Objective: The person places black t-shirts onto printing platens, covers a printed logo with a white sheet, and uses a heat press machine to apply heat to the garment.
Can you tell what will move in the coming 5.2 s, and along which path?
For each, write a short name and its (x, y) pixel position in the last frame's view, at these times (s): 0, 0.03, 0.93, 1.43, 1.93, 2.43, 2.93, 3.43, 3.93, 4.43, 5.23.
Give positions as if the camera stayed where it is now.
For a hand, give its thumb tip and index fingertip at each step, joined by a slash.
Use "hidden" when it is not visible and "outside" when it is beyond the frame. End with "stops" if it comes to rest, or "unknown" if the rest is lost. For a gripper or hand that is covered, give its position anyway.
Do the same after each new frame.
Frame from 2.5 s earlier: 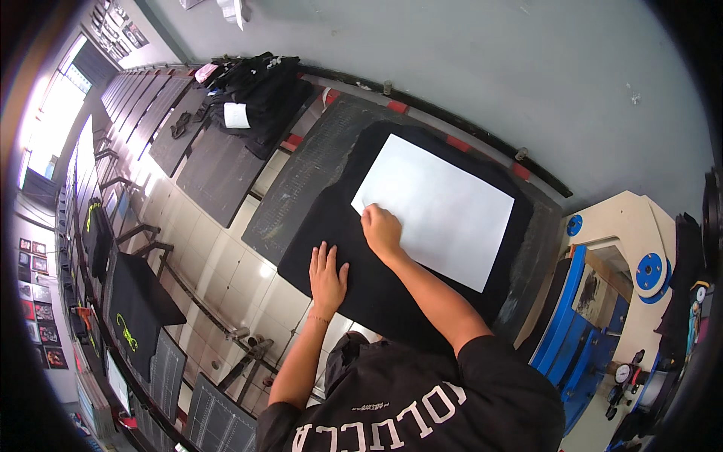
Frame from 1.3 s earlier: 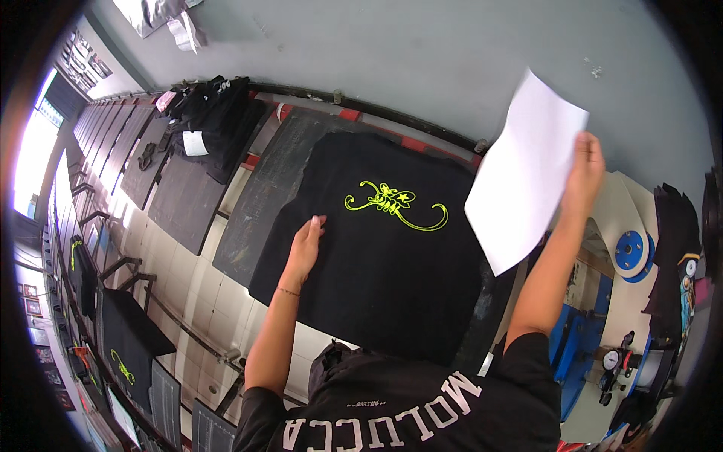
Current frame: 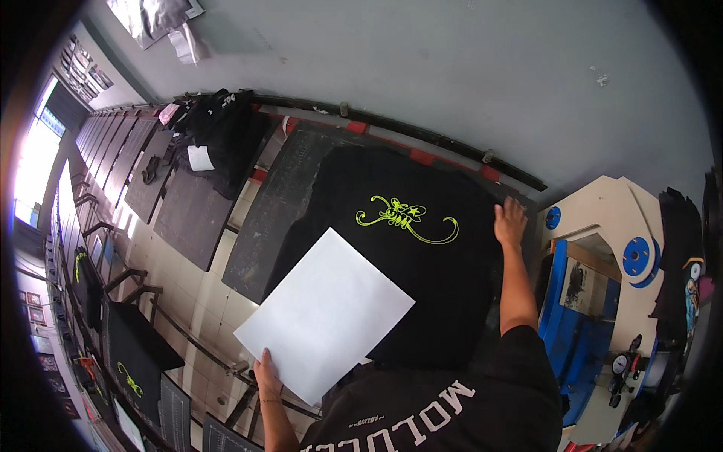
white paper sheet: (324, 314) (324, 314) outside outside outside outside outside outside hidden hidden hidden
black t-shirt with neon logo: (401, 254) (401, 254) (401, 254) (401, 254) (401, 254) (386, 264) (395, 299) (391, 269) (396, 279) (397, 287) (409, 288)
blue and cream heat press head with red handle: (610, 362) (610, 362) (610, 362) (610, 362) (610, 362) (610, 362) (595, 371) (601, 368) (602, 383) (598, 395) (604, 405)
left hand: (265, 351)/(268, 346) (265, 349)/(268, 345) outside outside (363, 379)/(359, 365) (391, 346)/(407, 333) (416, 385)/(424, 378) (377, 345)/(397, 332) (356, 357)/(368, 340) (356, 352)/(370, 335) (444, 396)/(443, 398)
right hand: (496, 207)/(509, 198) (506, 211)/(521, 204) (378, 348)/(390, 327) (434, 378)/(442, 369) outside/(579, 441) (595, 432)/(587, 427) (590, 441)/(585, 431) (592, 437)/(587, 428) (588, 441)/(584, 431) (589, 441)/(583, 433) (584, 446)/(581, 435)

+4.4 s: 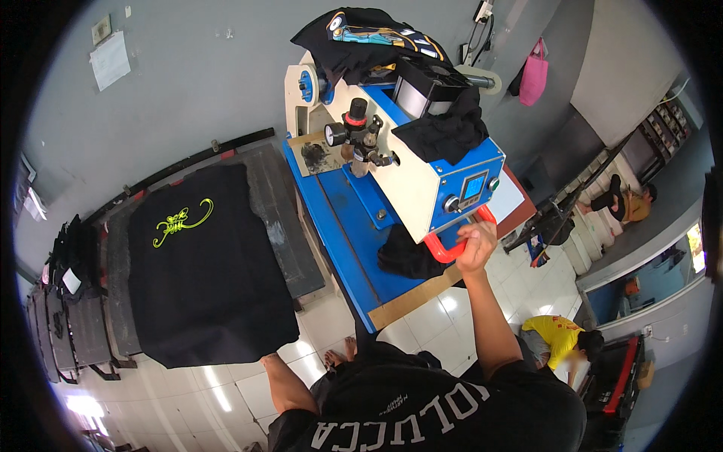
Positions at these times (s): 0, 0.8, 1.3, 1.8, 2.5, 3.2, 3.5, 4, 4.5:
white paper sheet: hidden hidden (366, 180) (366, 180) (366, 180) (366, 180) (333, 199) (201, 173) (123, 160)
black t-shirt with neon logo: (207, 271) (198, 258) stops
black t-shirt with neon logo: hidden hidden (337, 279) (369, 247) (392, 238) (370, 233) (345, 270) (182, 245) (116, 232)
blue and cream heat press head with red handle: (395, 186) (396, 185) (400, 176) (458, 154) (503, 144) (495, 135) stops
left hand: (231, 349)/(234, 329) (328, 333)/(338, 337) (340, 333)/(345, 335) (348, 346)/(342, 353) (351, 345)/(343, 361) (337, 342)/(308, 361) (226, 367)/(209, 360) (52, 211)/(61, 209) (46, 289)/(51, 279)
right hand: (475, 230)/(462, 233) (474, 238)/(462, 237) (476, 234)/(468, 232) (521, 183)/(517, 190) (526, 181)/(539, 174) (478, 261)/(466, 261) (536, 199)/(523, 192) (262, 54)/(262, 62) (252, 121)/(255, 120)

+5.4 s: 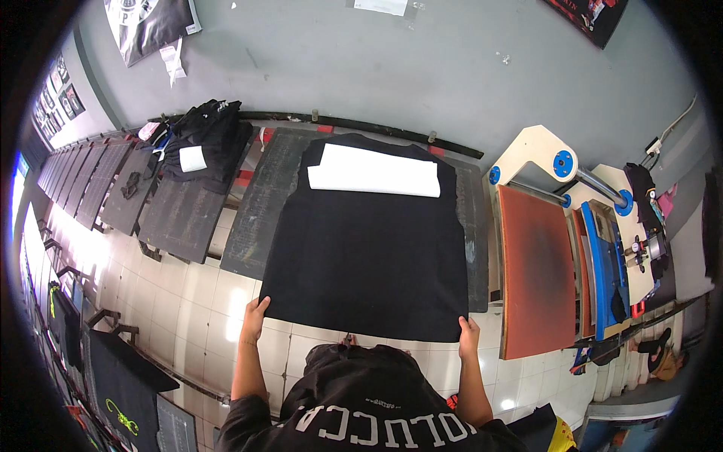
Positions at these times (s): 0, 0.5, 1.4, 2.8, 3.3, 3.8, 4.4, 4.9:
white paper sheet: (375, 173) (369, 193) stops
black t-shirt with neon logo: (367, 240) (367, 244) (384, 248) stops
black t-shirt with neon logo: (533, 429) (533, 429) (533, 429) outside (581, 265) (603, 210) (510, 282) (500, 297)
left hand: (268, 298)/(274, 299) (269, 305)/(275, 306) (283, 323)/(285, 323) (543, 407)/(550, 406) (618, 167)/(603, 151) (633, 251)/(633, 230) (472, 375)/(484, 362) (453, 395)/(453, 383)
right hand: (461, 318)/(456, 317) (455, 324)/(452, 330) (458, 356)/(459, 357) unknown

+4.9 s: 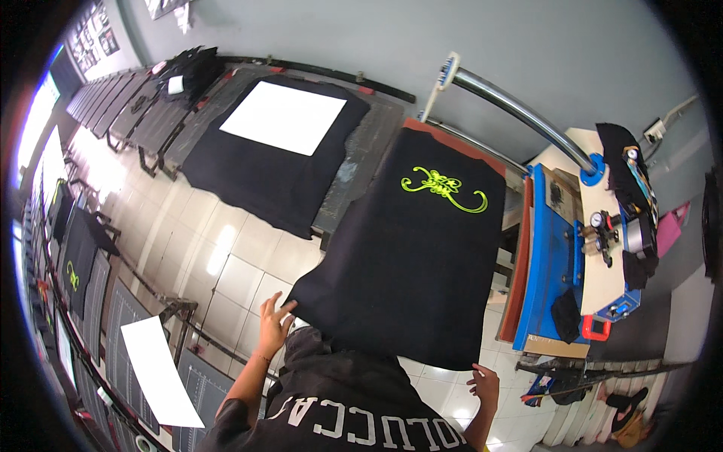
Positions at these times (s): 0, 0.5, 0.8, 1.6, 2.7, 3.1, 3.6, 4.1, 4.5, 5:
white paper sheet: (158, 373) (153, 368) (151, 366) (436, 199) (496, 222) (496, 222) (496, 222) (496, 222) hidden hidden
white paper sheet: (284, 116) (284, 116) (284, 116) (284, 116) (284, 116) (284, 116) (284, 116) (284, 116) (284, 116) (389, 161)
black t-shirt with neon logo: (412, 254) (510, 221) stops
left hand: (288, 319)/(288, 302) (177, 345)/(158, 344) (169, 354)/(157, 347) (431, 238)/(450, 223) (462, 306)/(466, 277) (476, 303)/(475, 276) (454, 321)/(448, 299) (397, 335)/(390, 323) (378, 320)/(373, 308) (325, 196)/(314, 181)
right hand: (476, 371)/(473, 368) (419, 318)/(420, 315) (415, 310)/(417, 304) (592, 349)/(602, 342) (578, 315)/(583, 322) (607, 331)/(622, 320) (607, 330)/(619, 317) (593, 328)/(602, 319) (407, 241)/(409, 227) (328, 165)/(334, 150)

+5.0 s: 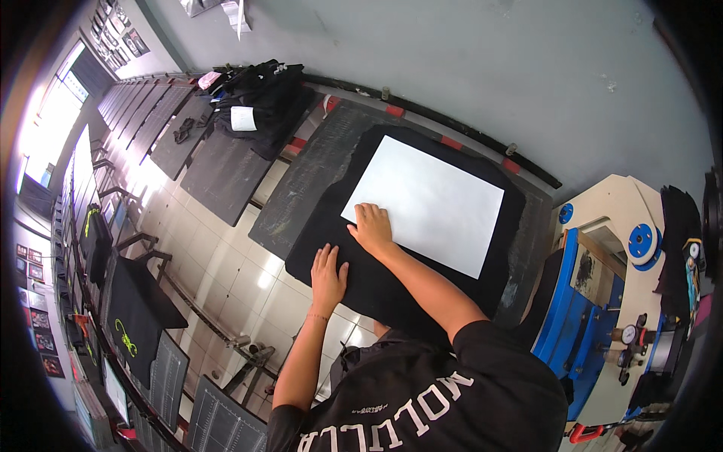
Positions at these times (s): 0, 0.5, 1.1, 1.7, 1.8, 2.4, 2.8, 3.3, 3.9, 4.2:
white paper sheet: (427, 205) (428, 207) (438, 208) (506, 211) (514, 210) (419, 189) (350, 252) (343, 258) (285, 297) (254, 358)
left hand: (346, 265)/(335, 248) (338, 222)/(328, 205) (370, 211)/(356, 193) (361, 207)/(347, 190) (361, 206)/(347, 189) (334, 205)/(347, 203) (300, 293)/(306, 289) (289, 299)/(293, 299) (238, 339)/(244, 341) (231, 402)/(235, 398)
right hand: (353, 225)/(358, 211) (353, 226)/(361, 211) (438, 186)/(440, 196) (556, 189)/(556, 198) (564, 188)/(564, 197) (383, 268)/(383, 264) (388, 186)/(395, 170) (480, 185)/(490, 172) (431, 225)/(449, 204) (399, 248)/(415, 225)

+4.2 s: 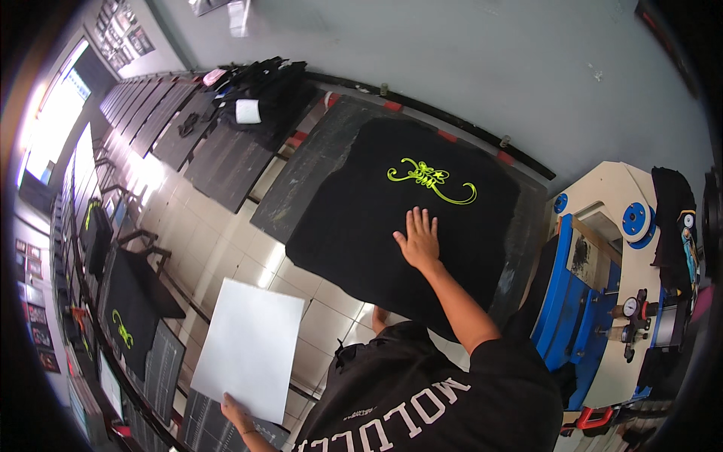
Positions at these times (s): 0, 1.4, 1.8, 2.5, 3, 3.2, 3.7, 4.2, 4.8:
white paper sheet: (250, 348) (246, 440) (246, 440) (246, 440) hidden hidden hidden hidden hidden
blue and cream heat press head with red handle: (616, 322) (616, 322) (616, 322) (613, 342) (608, 343) (605, 342) (605, 338) (604, 339) (600, 344)
left hand: (225, 393)/(229, 390) (373, 334)/(364, 319) (463, 296)/(449, 272) (506, 263)/(497, 238) (501, 317)/(501, 295) (483, 311)/(482, 289) (459, 297)/(450, 275) stops
right hand: (395, 234)/(411, 212) (595, 409)/(600, 396) (607, 406)/(607, 399) (596, 425)/(587, 421) (598, 422)/(591, 413) stops

